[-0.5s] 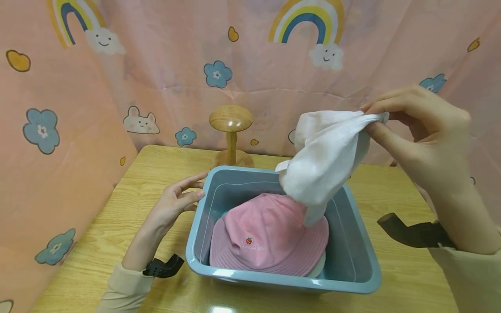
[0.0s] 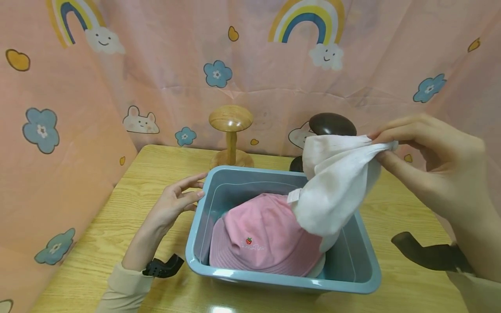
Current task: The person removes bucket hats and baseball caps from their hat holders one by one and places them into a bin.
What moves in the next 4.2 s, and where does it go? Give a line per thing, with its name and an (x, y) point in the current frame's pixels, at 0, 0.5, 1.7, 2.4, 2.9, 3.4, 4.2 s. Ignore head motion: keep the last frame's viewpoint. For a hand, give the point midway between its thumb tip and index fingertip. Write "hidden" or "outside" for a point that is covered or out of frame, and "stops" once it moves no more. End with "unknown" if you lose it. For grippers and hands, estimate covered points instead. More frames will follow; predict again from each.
white baseball cap: (336, 184) (335, 205) (302, 234) (284, 241) (283, 239) (279, 235) (274, 238)
right hand: (383, 153) (375, 170) (317, 200) (275, 207) (282, 204) (284, 220) (273, 226)

